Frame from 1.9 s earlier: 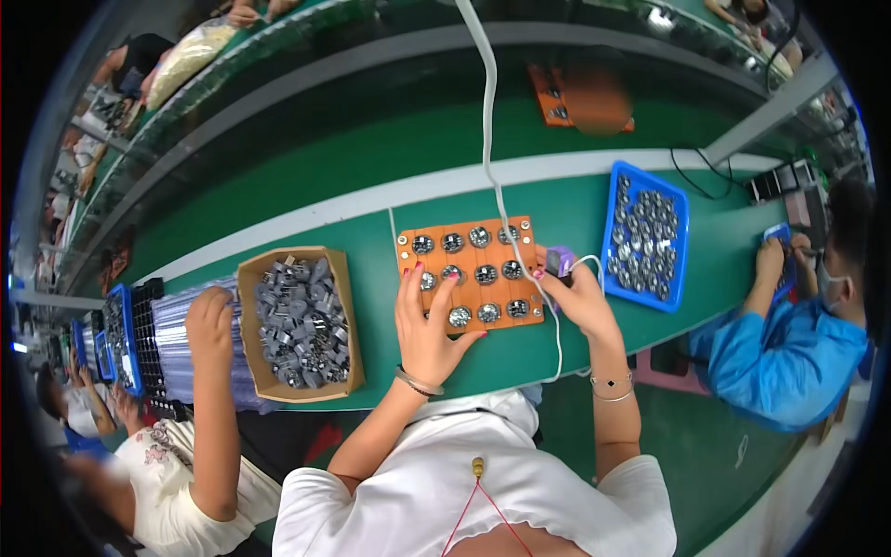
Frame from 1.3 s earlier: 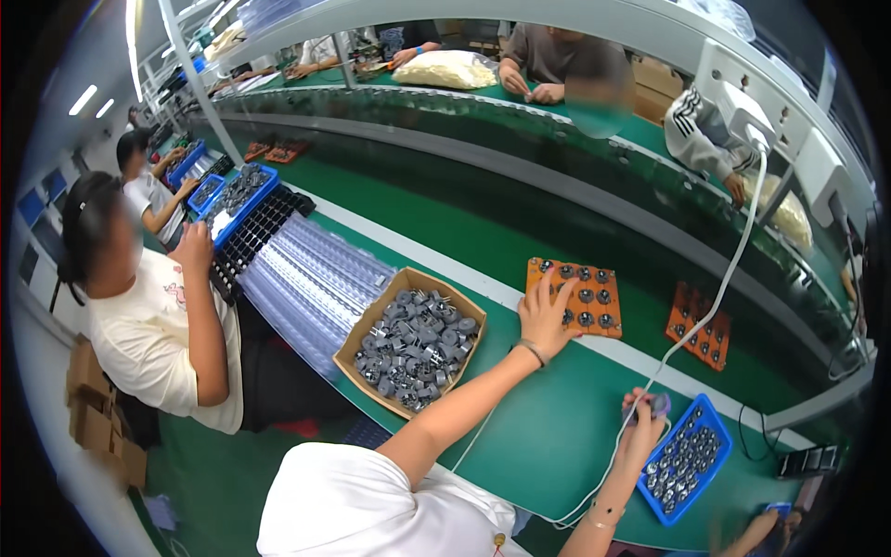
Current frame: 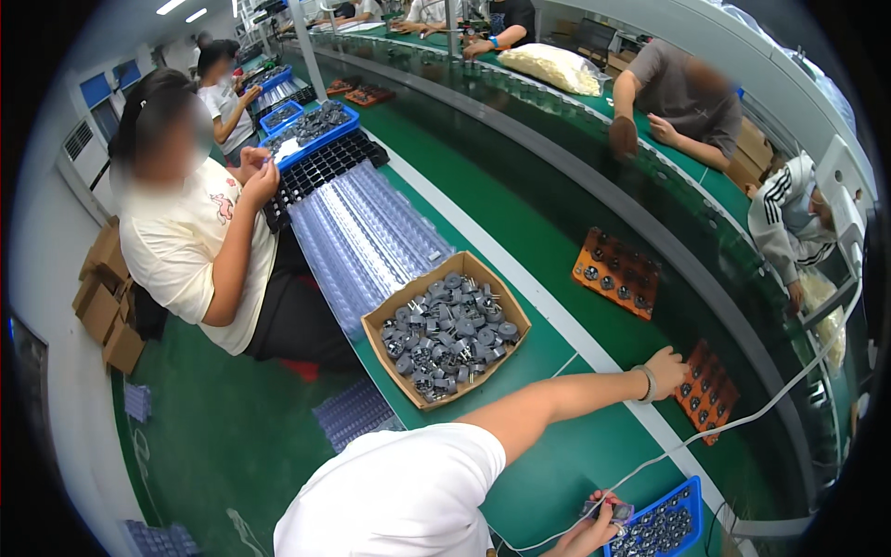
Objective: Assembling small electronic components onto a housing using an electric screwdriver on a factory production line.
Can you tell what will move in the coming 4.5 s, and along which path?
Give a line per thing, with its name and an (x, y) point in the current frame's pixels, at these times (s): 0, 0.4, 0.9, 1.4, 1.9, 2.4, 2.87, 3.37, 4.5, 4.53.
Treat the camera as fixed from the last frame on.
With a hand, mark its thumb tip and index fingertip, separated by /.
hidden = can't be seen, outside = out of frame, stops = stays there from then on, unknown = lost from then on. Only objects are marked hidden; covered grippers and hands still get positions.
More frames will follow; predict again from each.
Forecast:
orange fixture board with round components: (706, 391) (676, 401) (613, 424) (590, 443) (572, 431) (545, 457) stops
purple corded handheld tool: (610, 511) (615, 501) (599, 493) (591, 529) (532, 520) (588, 524) (548, 548) (575, 464) (584, 470) (583, 471)
left hand: (669, 392)/(673, 383) (638, 423)/(645, 410) (562, 471)/(570, 461) (591, 483)/(604, 464) (617, 407)/(613, 393) (512, 435)/(554, 401) (547, 414)/(571, 403) (532, 421)/(544, 419) (553, 452)/(567, 445) (555, 452)/(571, 445)
right hand: (604, 499)/(610, 495) (614, 490)/(632, 475) (595, 485)/(617, 468) (581, 519)/(597, 502) (527, 507)/(538, 491) (583, 513)/(589, 507) (513, 553)/(553, 522) (548, 463)/(584, 445) (563, 468)/(597, 454) (561, 468)/(596, 454)

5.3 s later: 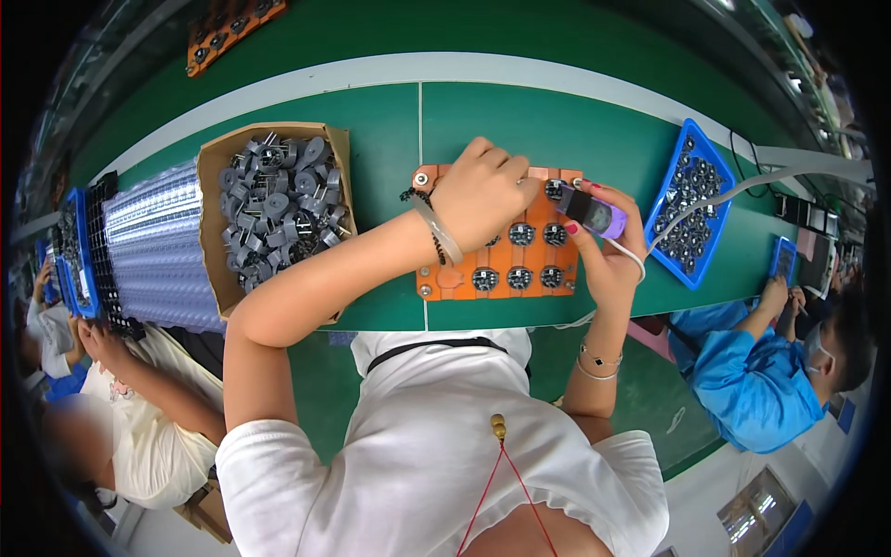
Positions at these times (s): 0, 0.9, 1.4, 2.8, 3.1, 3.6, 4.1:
purple corded handheld tool: (592, 212) (622, 214) (607, 212) (616, 263) (580, 264) (584, 261) (594, 233)
round gray plug with circuit board: (555, 189) (567, 189) (573, 197) (582, 199) stops
round gray plug with circuit board: (554, 234) (554, 234) (554, 234) (555, 235) (551, 252) (539, 249) hidden
left hand: (514, 197)/(519, 188) (545, 201)/(569, 174) (559, 207)/(587, 171) (526, 239)/(542, 221) (536, 259)/(557, 236) (526, 258)/(556, 235) (520, 235)/(548, 226)
right hand: (567, 224)/(592, 188) (598, 221)/(626, 191) (590, 225)/(616, 188) (595, 275)/(630, 233) (557, 271)/(586, 229) (559, 275)/(591, 230) (590, 251)/(607, 203)

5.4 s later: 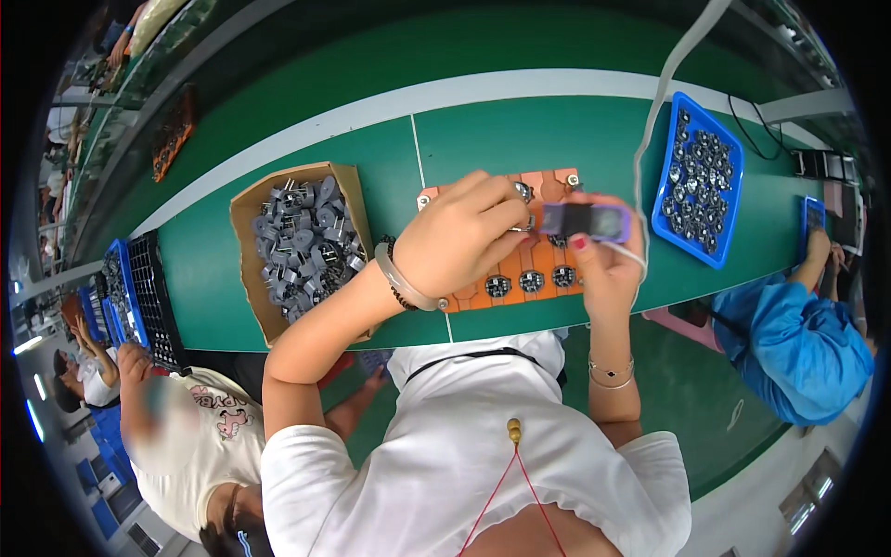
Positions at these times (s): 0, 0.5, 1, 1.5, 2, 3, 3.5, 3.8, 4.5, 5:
purple corded handheld tool: (586, 220) (609, 236) (561, 255) (573, 255) (554, 272) (527, 277) (587, 265) (569, 290) (561, 296) (620, 279)
round gray plug with circuit board: hidden hidden hidden hidden (460, 247) (488, 269) (467, 254) (457, 247) stops
round gray plug with circuit board: (498, 285) (498, 285) (498, 285) (498, 285) (498, 285) (498, 285) (498, 285) (501, 283) (520, 285) (506, 284)
left hand: (517, 245)/(528, 217) (504, 261)/(505, 242) (484, 261)/(488, 247) (494, 269)/(497, 239) (453, 263)/(452, 255) (486, 289)/(485, 275) (466, 271)/(464, 261) (487, 302)/(492, 296) (511, 307)/(514, 294) (520, 303)/(525, 290)
right hand: (563, 241)/(584, 198) (589, 249)/(615, 212) (540, 273)/(560, 232) (547, 279)/(571, 233) (530, 290)/(550, 248) (507, 293)/(521, 252) (562, 282)/(591, 239) (548, 308)/(570, 268) (540, 312)/(561, 272) (596, 294)/(625, 257)

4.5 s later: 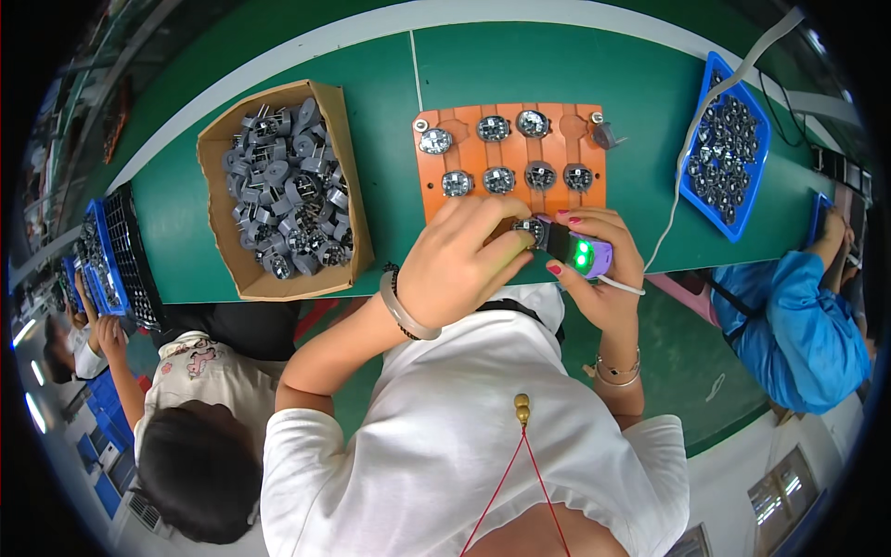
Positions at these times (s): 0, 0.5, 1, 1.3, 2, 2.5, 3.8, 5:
orange fixture board with round components: (510, 177) (510, 177) (510, 177) (490, 139) (488, 140) (488, 140) (500, 137) outside
purple corded handheld tool: (574, 249) (640, 239) (620, 238) (619, 239) (590, 232) (629, 219) (687, 252) (691, 231)
blue plastic tray of round components: (723, 148) (723, 148) (723, 148) (723, 148) (723, 148) (723, 148) (723, 148) (681, 152)
round gray plug with circuit board: (541, 226) (541, 226) (541, 226) (521, 188) (548, 213) hidden hidden hidden
left hand: (515, 256)/(520, 242) (525, 251)/(532, 237) (522, 244)/(532, 239) (495, 209)/(510, 205) (532, 230)/(536, 223) (531, 208)/(540, 193) (504, 225)/(502, 161) (495, 7)/outside
right hand: (548, 264)/(577, 223) (612, 252)/(648, 216) (585, 252)/(618, 216) (590, 251)/(623, 215) (555, 243)/(588, 204) (600, 229)/(636, 194) (694, 239)/(698, 235) (664, 218)/(680, 213)

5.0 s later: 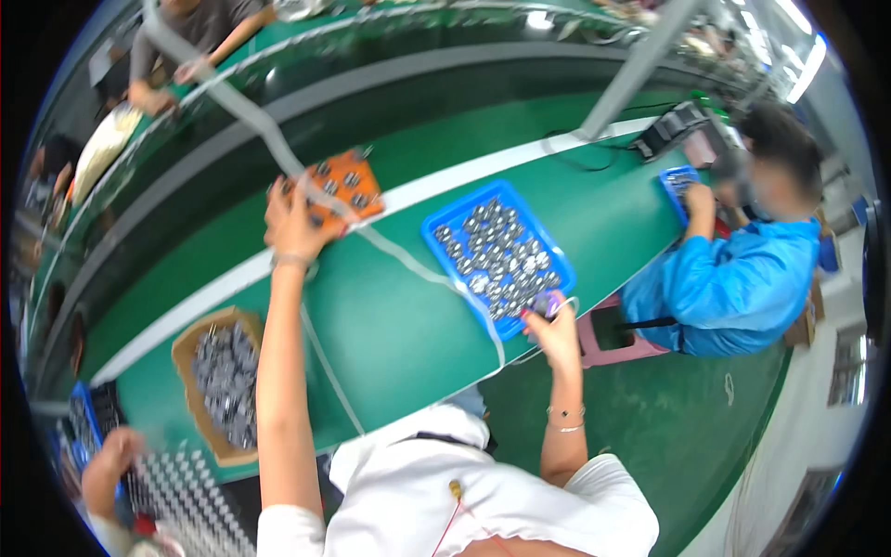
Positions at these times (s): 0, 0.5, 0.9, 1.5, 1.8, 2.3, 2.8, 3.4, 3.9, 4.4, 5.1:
orange fixture board with round components: (329, 195) (298, 196) (264, 213) stops
purple corded handheld tool: (547, 305) (482, 322) (436, 330) (431, 316) (450, 284) (461, 269) (454, 296) (445, 302) (459, 305) (459, 317) (428, 337)
blue plastic tray of round components: (498, 259) (399, 321) (355, 351) stops
left hand: (338, 233)/(304, 175) (329, 244)/(320, 199) (349, 323)/(351, 289) (401, 311)/(396, 304) (401, 308)/(397, 301) (400, 306)/(398, 299) (400, 328)/(393, 318) (405, 328)/(396, 320) (404, 329)/(397, 319) (412, 362)/(414, 340) (414, 393)/(411, 371)
right hand: (520, 312)/(531, 300) (467, 345)/(471, 325) (430, 357)/(428, 336) (414, 357)/(412, 325) (432, 304)/(440, 265) (444, 288)/(465, 248) (442, 316)/(456, 271) (434, 326)/(444, 283) (446, 328)/(463, 282) (445, 343)/(456, 298) (414, 344)/(416, 329)

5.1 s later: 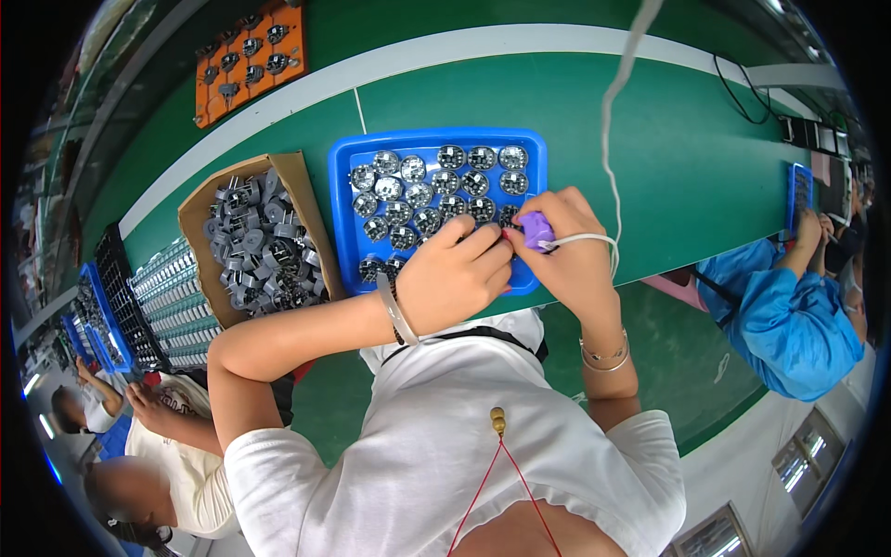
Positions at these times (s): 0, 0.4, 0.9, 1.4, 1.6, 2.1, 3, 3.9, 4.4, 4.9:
purple corded handheld tool: (536, 231) (523, 226) (547, 221) (597, 224) (589, 229) (613, 228) (531, 252) (566, 244) (574, 246) (558, 284)
left hand: (491, 288)/(496, 261) (491, 282)/(503, 260) (485, 285)/(498, 260) (512, 256)/(517, 233) (524, 255)/(531, 237) (504, 225)/(503, 220) (487, 286)/(494, 261) (501, 259)/(496, 256) (504, 259)/(505, 253) (490, 254)/(488, 246)
right hand: (514, 231)/(525, 217) (513, 227)/(519, 210) (528, 220)/(537, 211) (597, 232)/(596, 198) (599, 240)/(598, 199) (612, 246)/(634, 205) (521, 271)/(514, 233) (546, 264)/(576, 214) (552, 267)/(594, 227) (525, 305)/(566, 262)

